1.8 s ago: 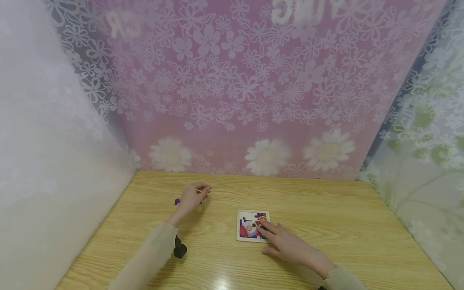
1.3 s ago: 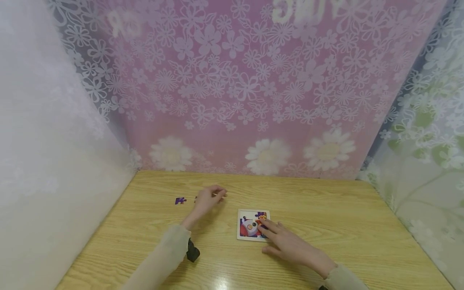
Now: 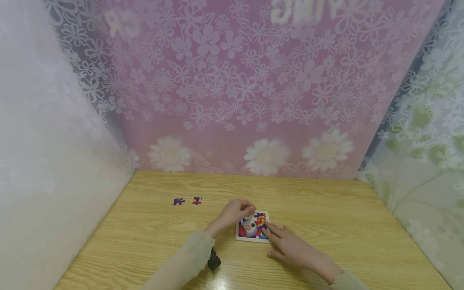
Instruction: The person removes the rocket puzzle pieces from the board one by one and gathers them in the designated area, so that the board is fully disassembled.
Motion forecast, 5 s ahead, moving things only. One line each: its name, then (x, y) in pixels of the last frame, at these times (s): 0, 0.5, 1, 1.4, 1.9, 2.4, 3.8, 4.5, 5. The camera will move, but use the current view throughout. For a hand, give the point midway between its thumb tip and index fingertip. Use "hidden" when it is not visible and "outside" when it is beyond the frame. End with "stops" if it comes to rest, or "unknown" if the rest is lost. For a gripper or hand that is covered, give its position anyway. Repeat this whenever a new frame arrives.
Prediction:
purple and orange corner puzzle piece: (260, 216) (260, 216) (261, 215) (261, 215) (261, 215) (260, 210) (223, 198) (215, 200) (216, 202)
left hand: (260, 208) (260, 207) (264, 210) (265, 212) (264, 212) (263, 206) (227, 193) (219, 196) (221, 199)

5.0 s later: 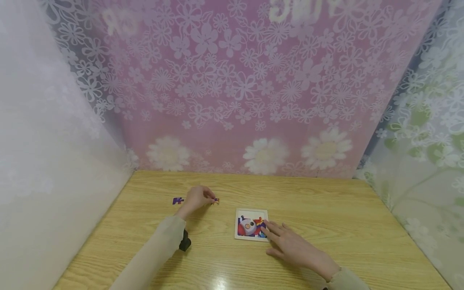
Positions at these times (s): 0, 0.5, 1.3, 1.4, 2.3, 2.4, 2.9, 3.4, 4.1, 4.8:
left hand: (220, 198) (221, 190) (233, 189) (236, 191) (246, 205) (247, 205) (248, 209) (250, 210) stops
right hand: (268, 238) (268, 238) (268, 235) (268, 235) (256, 239) (255, 240) stops

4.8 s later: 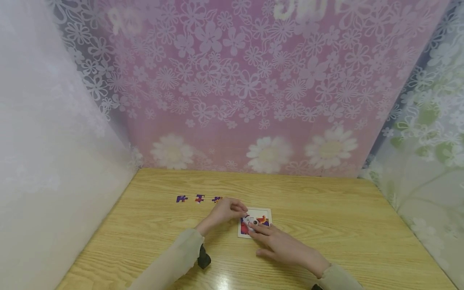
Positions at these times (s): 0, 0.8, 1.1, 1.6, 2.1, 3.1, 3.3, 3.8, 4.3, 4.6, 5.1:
white, purple and red edge puzzle piece: (246, 219) (244, 216) (243, 214) (235, 212) (221, 210) (189, 206) (183, 205) (178, 211) stops
left hand: (252, 212) (249, 209) (248, 206) (240, 204) (227, 203) (195, 198) (189, 197) (185, 203) stops

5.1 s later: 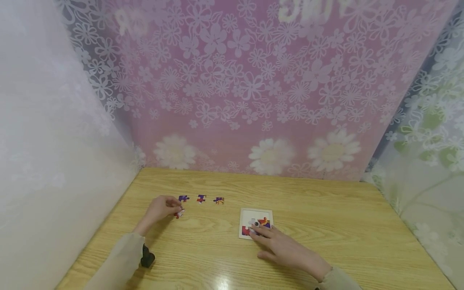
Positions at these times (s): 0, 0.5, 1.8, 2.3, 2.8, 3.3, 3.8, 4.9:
left hand: (186, 207) (187, 191) (240, 196) (253, 204) (259, 210) (259, 214) stops
right hand: (257, 242) (257, 242) (257, 242) (265, 241) (267, 243) stops

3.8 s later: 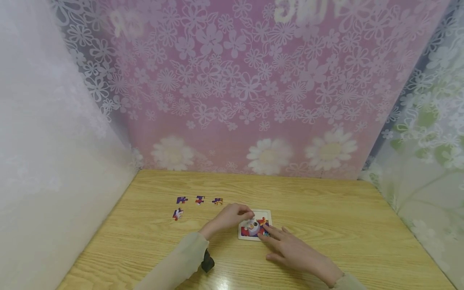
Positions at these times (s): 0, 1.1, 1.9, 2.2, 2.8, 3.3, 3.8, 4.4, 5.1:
white rocket-window puzzle piece: (254, 224) (254, 224) (255, 224) (255, 224) (255, 221) (254, 219) (249, 216) (234, 213) (214, 210)
left hand: (259, 215) (260, 214) (260, 219) (259, 219) (258, 218) (257, 214) (250, 212) (236, 209) (217, 207)

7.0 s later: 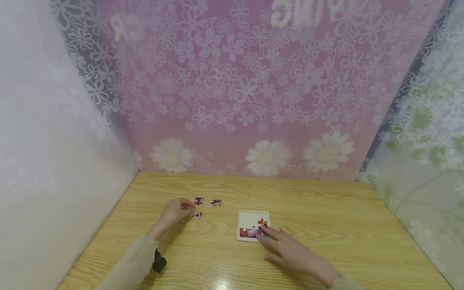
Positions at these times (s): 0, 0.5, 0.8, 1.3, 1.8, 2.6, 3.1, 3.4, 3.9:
left hand: (200, 208) (211, 197) (221, 194) (239, 197) (258, 204) (267, 214) (269, 212) (270, 212) (271, 216)

